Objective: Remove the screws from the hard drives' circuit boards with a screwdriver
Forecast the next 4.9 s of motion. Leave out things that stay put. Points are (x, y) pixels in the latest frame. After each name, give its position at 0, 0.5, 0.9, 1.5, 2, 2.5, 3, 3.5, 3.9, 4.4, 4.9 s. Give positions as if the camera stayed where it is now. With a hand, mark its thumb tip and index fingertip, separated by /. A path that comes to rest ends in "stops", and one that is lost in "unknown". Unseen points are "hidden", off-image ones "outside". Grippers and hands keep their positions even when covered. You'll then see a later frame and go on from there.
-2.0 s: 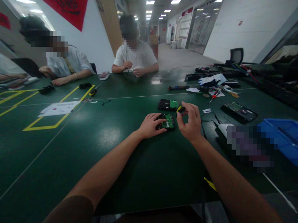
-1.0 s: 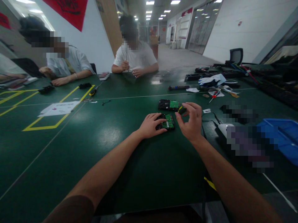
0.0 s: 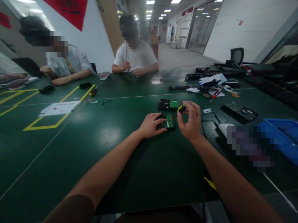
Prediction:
right hand: (180, 114)/(184, 102) (180, 114)/(185, 102) (179, 115)/(182, 103) (180, 111)/(180, 104) (182, 109)/(178, 108) (188, 105)/(180, 105) (186, 106)/(178, 107) (189, 104)/(180, 108) (186, 107)/(179, 110) (190, 105)/(178, 107) (185, 108)/(181, 112)

